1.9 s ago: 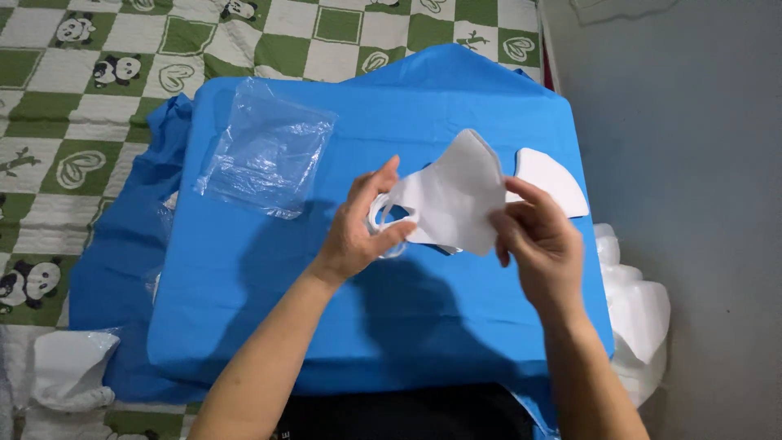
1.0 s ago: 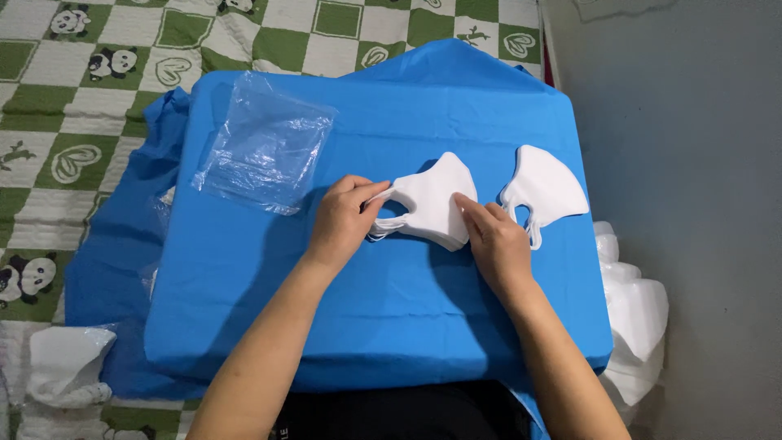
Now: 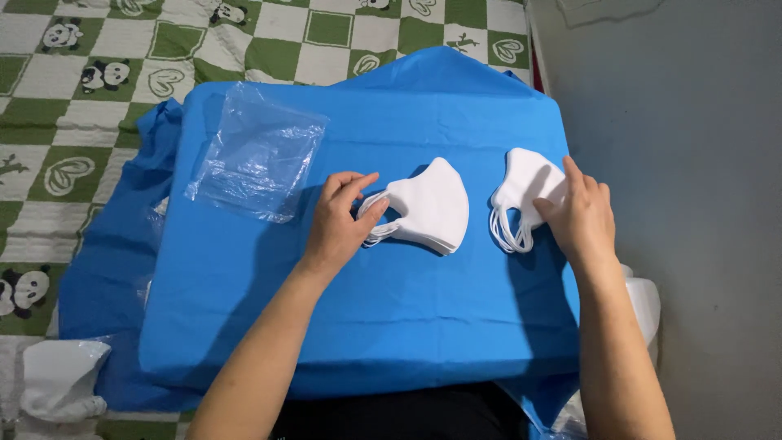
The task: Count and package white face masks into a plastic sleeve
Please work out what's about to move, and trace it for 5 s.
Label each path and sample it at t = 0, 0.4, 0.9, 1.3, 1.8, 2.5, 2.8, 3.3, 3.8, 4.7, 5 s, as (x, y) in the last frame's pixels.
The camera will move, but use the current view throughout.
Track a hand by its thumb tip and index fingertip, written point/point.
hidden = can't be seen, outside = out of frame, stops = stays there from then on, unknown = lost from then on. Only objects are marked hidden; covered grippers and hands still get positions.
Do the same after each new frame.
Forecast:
white face mask: (533, 183) (535, 190) (453, 202) (434, 202) (428, 204) (427, 204) (427, 204) (427, 204) (427, 204) hidden hidden
white face mask: hidden hidden (536, 187) (536, 187) (536, 187) (536, 187) (536, 187) (530, 185) (492, 185) (431, 204) (429, 205)
left hand: (387, 201)/(376, 176) (388, 200)/(381, 175) (410, 231)/(393, 168) (374, 191)/(378, 167) (380, 202)/(385, 181) (383, 209)/(384, 183) (388, 201)/(377, 171) (386, 197)/(378, 170) (394, 214)/(389, 171) (381, 202)/(385, 180) (379, 206)/(391, 181)
right hand: (538, 206)/(570, 161) (563, 194)/(570, 172) (499, 216)/(510, 182) (478, 214)/(482, 185) (466, 214)/(458, 188) (473, 215)/(463, 195) (538, 204)/(555, 171) (541, 207)/(568, 167) (532, 201)/(537, 177) (465, 215)/(460, 185) (461, 218)/(449, 197)

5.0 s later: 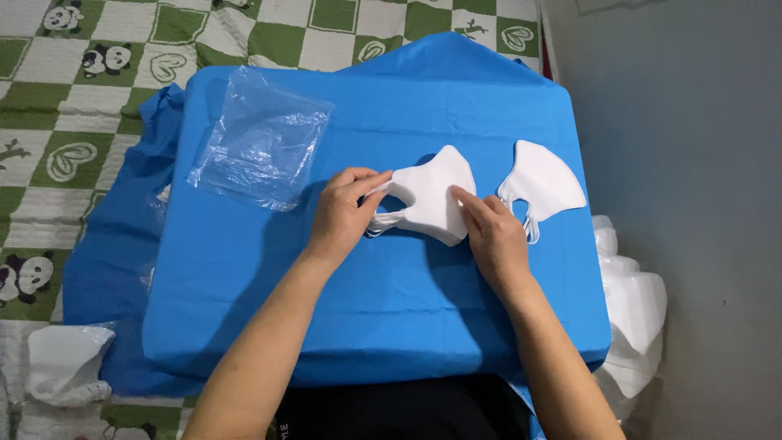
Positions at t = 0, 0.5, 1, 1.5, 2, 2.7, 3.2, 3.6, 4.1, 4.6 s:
white face mask: (542, 181) (542, 181) (534, 177) (535, 181) (459, 177) (434, 193) stops
left hand: (382, 196)/(394, 170) (384, 196)/(388, 168) (387, 192)/(375, 161) (385, 189)/(376, 160) (413, 221)/(396, 154) (385, 193)/(389, 168) (380, 196)/(391, 175) (388, 190)/(377, 161) (386, 186)/(376, 159) (397, 199)/(395, 168)
right hand: (465, 208)/(453, 187) (472, 207)/(473, 177) (543, 198)/(572, 161) (566, 188)/(578, 163) (506, 194)/(510, 169) (467, 205)/(465, 174) (467, 208)/(456, 189) (535, 189)/(542, 163) (549, 198)/(576, 159) (572, 184)/(575, 167)

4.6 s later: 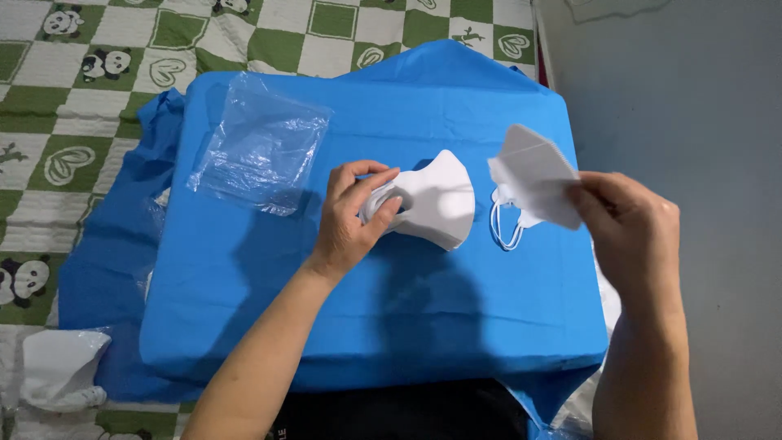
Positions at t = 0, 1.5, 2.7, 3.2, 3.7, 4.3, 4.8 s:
stack of white face masks: (431, 204) (431, 204) (431, 204) (431, 204) (431, 204) (436, 205) (455, 222)
white face mask: (535, 176) (440, 197) hidden hidden hidden hidden hidden
white face mask: (513, 213) (513, 213) (474, 198) (439, 193) (436, 197) hidden hidden
left hand: (400, 202)/(399, 172) (383, 200)/(394, 175) (414, 232)/(402, 164) (379, 183)/(382, 162) (385, 189)/(384, 169) (444, 192)/(415, 169) (446, 227)/(433, 191)
right hand: (574, 190)/(576, 173) (469, 214)/(459, 192) (518, 218)/(520, 180) (480, 208)/(491, 169) (471, 211)/(477, 179) (452, 214)/(481, 181) (454, 243)/(478, 195)

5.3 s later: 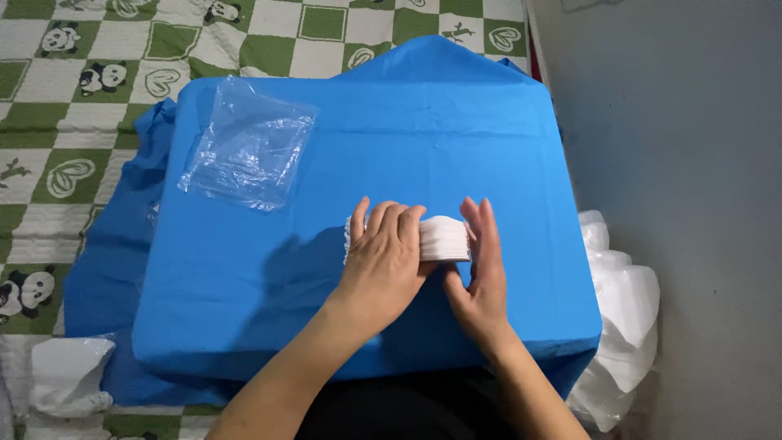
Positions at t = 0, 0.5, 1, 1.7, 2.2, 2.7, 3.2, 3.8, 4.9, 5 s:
clear plastic sleeve: (248, 145) (248, 145) (248, 145) (248, 145) (248, 145) (254, 149) (368, 160) (405, 171) stops
stack of white face masks: (422, 240) (425, 234) (423, 234) (430, 244) (410, 260) (406, 268) (399, 272) (397, 257) (403, 252) (403, 250)
left hand: (427, 256)/(418, 209) (419, 251)/(421, 221) (427, 258)/(423, 220) (419, 278)/(415, 204) (362, 287)/(363, 246) (223, 180)/(240, 138) (351, 184)/(357, 177) (394, 195)/(393, 187) (399, 227)/(372, 236) (400, 231)/(374, 229)
right hand: (447, 273)/(480, 205) (443, 266)/(469, 200) (447, 265)/(468, 200) (452, 261)/(469, 202) (445, 260)/(460, 209) (445, 262)/(460, 214) (439, 270)/(453, 212) (435, 253)/(416, 231) (432, 242)/(425, 217) (432, 241)/(425, 216)

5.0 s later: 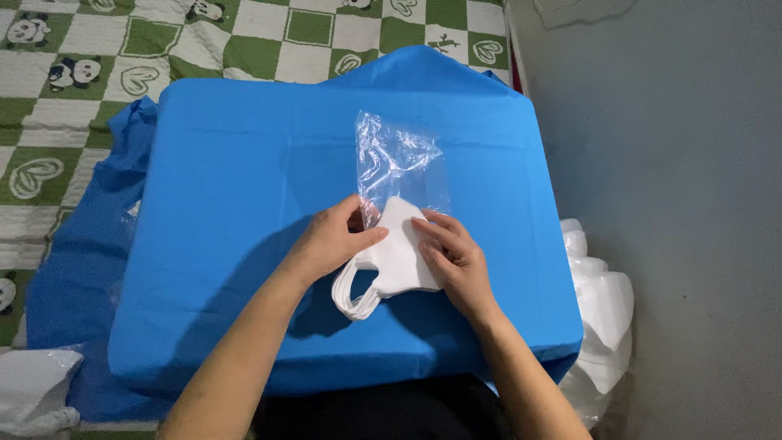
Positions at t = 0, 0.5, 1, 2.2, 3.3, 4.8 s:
clear plastic sleeve: (401, 171) (378, 174) (381, 171) (362, 167) (350, 164) (352, 164)
stack of white face masks: (395, 253) (384, 247) (381, 245) (375, 194) (361, 152) (364, 149)
left hand: (389, 234)/(363, 233) (380, 233)/(362, 201) (376, 228)/(359, 202) (342, 211)/(323, 164) (340, 220)/(329, 166) (337, 179)/(333, 146)
right hand: (421, 245)/(416, 220) (407, 250)/(408, 215) (424, 274)/(391, 222) (396, 198)/(355, 171) (373, 187)/(350, 147) (388, 218)/(375, 187)

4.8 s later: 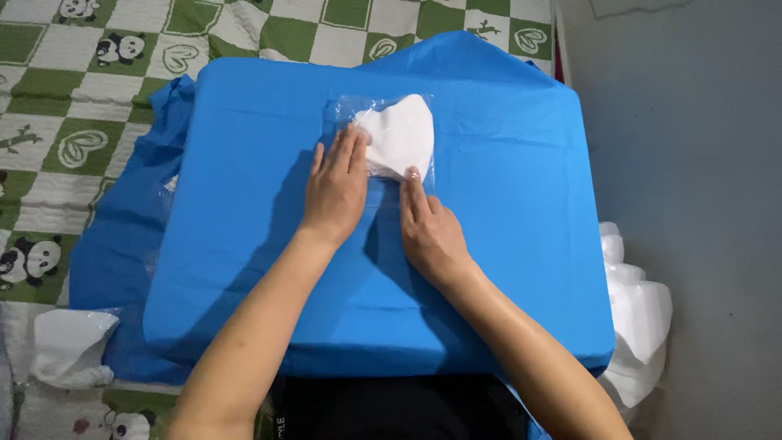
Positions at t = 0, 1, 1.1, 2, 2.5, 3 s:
clear plastic sleeve: (382, 153) (404, 169) (403, 172) (414, 193) stops
stack of white face masks: (395, 138) (411, 159) (410, 162) (423, 177) stops
left hand: (365, 168)/(363, 134) (388, 202)/(385, 149) (387, 201)/(382, 153) (389, 217)/(398, 186) (386, 211)/(394, 211) (390, 232)/(387, 216)
right hand: (415, 210)/(403, 177) (396, 245)/(391, 213) (391, 263)/(391, 228) (439, 266)/(434, 228) (467, 263)/(439, 227) (458, 241)/(446, 235)

